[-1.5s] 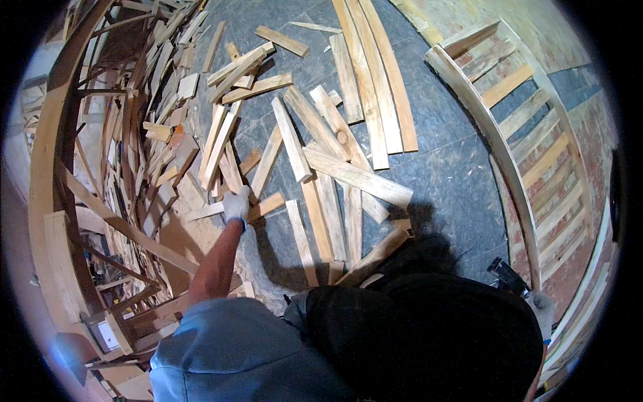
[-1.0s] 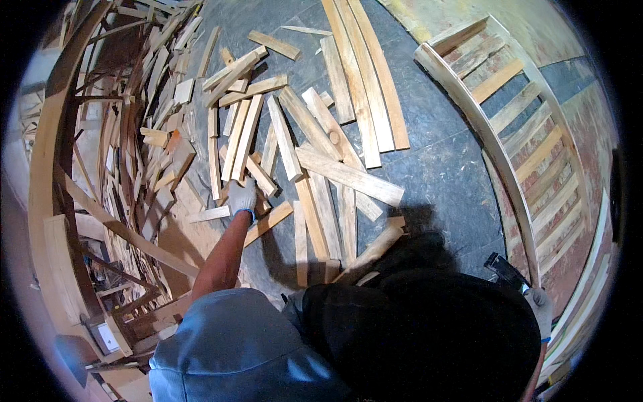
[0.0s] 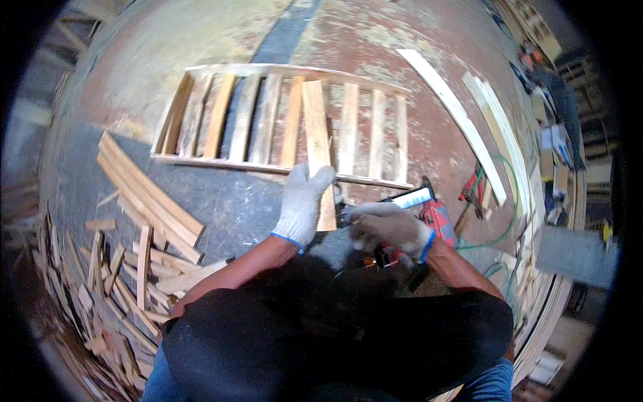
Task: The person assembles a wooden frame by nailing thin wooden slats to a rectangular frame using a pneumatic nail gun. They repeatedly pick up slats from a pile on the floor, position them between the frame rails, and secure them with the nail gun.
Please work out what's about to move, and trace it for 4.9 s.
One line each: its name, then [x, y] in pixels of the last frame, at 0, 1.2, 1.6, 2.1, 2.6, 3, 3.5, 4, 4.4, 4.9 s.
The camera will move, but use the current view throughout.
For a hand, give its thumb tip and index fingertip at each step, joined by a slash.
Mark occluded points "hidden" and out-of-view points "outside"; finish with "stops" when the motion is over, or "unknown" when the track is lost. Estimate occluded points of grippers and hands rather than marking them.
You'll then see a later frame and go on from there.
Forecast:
light wooden slat: [318, 153] [406, 141] stops
left hand: [330, 169]/[328, 171] [415, 141]/[402, 150] [409, 137]/[401, 147] [411, 134]/[402, 142] [408, 172]/[389, 174] [406, 187]/[390, 184] [405, 186]/[389, 183] [405, 187]/[390, 185] [405, 184]/[391, 183] [401, 183]/[384, 185]
right hand: [358, 222]/[349, 224] [396, 178]/[410, 177] [396, 172]/[401, 172] [403, 166]/[399, 179] [401, 164]/[399, 178] [398, 160]/[394, 173] [397, 159]/[393, 173] [397, 159]/[395, 172] [390, 151]/[391, 163] [391, 151]/[390, 166]

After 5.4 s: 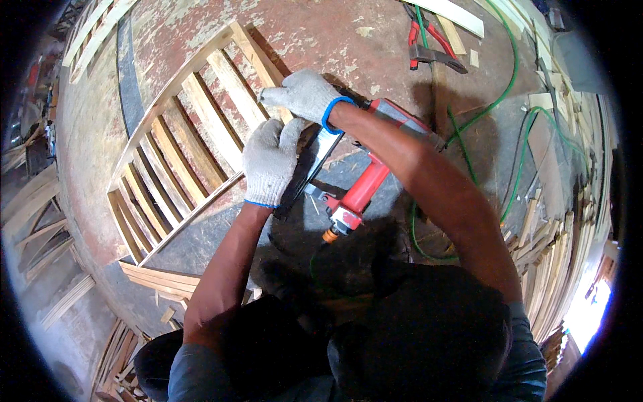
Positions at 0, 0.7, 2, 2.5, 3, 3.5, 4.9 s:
left hand: [298, 125]/[285, 138] [266, 119]/[273, 122] [289, 130]/[282, 143] [299, 137]/[284, 143] [296, 131]/[284, 140] [296, 129]/[285, 140] [304, 139]/[293, 134]
right hand: [260, 99]/[289, 102] [257, 100]/[290, 109] [258, 99]/[288, 103] [259, 106]/[289, 101] [259, 100]/[291, 98] [259, 100]/[291, 99] [282, 103]/[295, 87]

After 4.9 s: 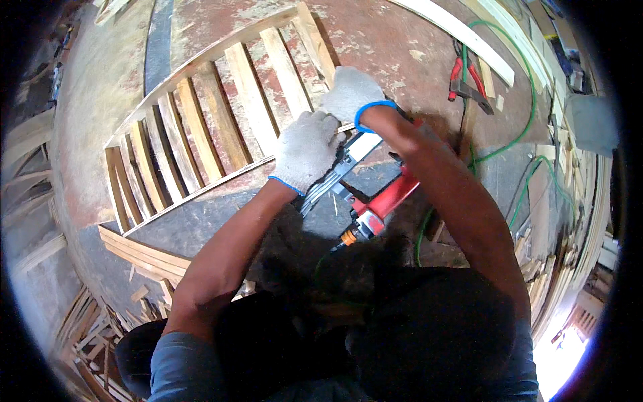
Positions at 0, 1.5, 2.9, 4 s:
light wooden slat: [323, 58] [238, 195] [232, 199] [239, 145]
slatted wooden frame: [219, 118] [166, 193] [164, 200] [163, 163]
wooden-handled claw hammer: [467, 123] [482, 125] [298, 172] [217, 135]
left hand: [340, 138]/[330, 130] [247, 204]/[238, 204] [248, 202]/[239, 202] [178, 189]/[171, 180]
right hand: [324, 98]/[337, 87] [476, 129]/[481, 130] [304, 193]/[319, 187] [261, 126]/[273, 101]

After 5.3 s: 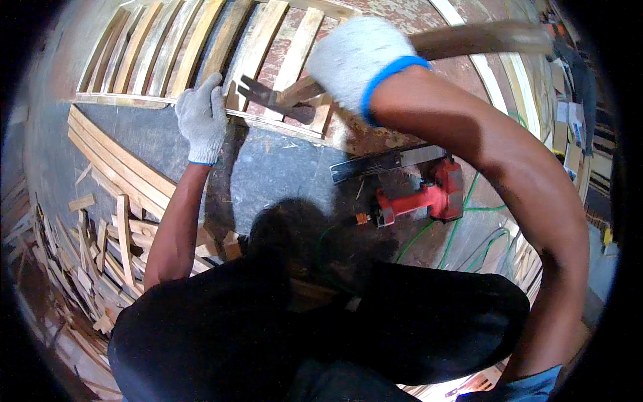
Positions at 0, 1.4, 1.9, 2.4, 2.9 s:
light wooden slat: [327, 106] [327, 106] [363, 77] [309, 126] [287, 130]
slatted wooden frame: [219, 55] [228, 48] [248, 50] [208, 85] [197, 82]
wooden-handled claw hammer: [306, 88] [373, 155] [472, 205] [462, 227] [480, 228]
left hand: [217, 89]/[216, 77] [214, 89]/[213, 84] [314, 112]/[297, 86] [270, 180]/[263, 161] [175, 135]/[179, 141]
right hand: [331, 73]/[331, 66] [376, 171]/[383, 165] [447, 223]/[448, 216] [456, 236]/[463, 235] [346, 106]/[352, 75]

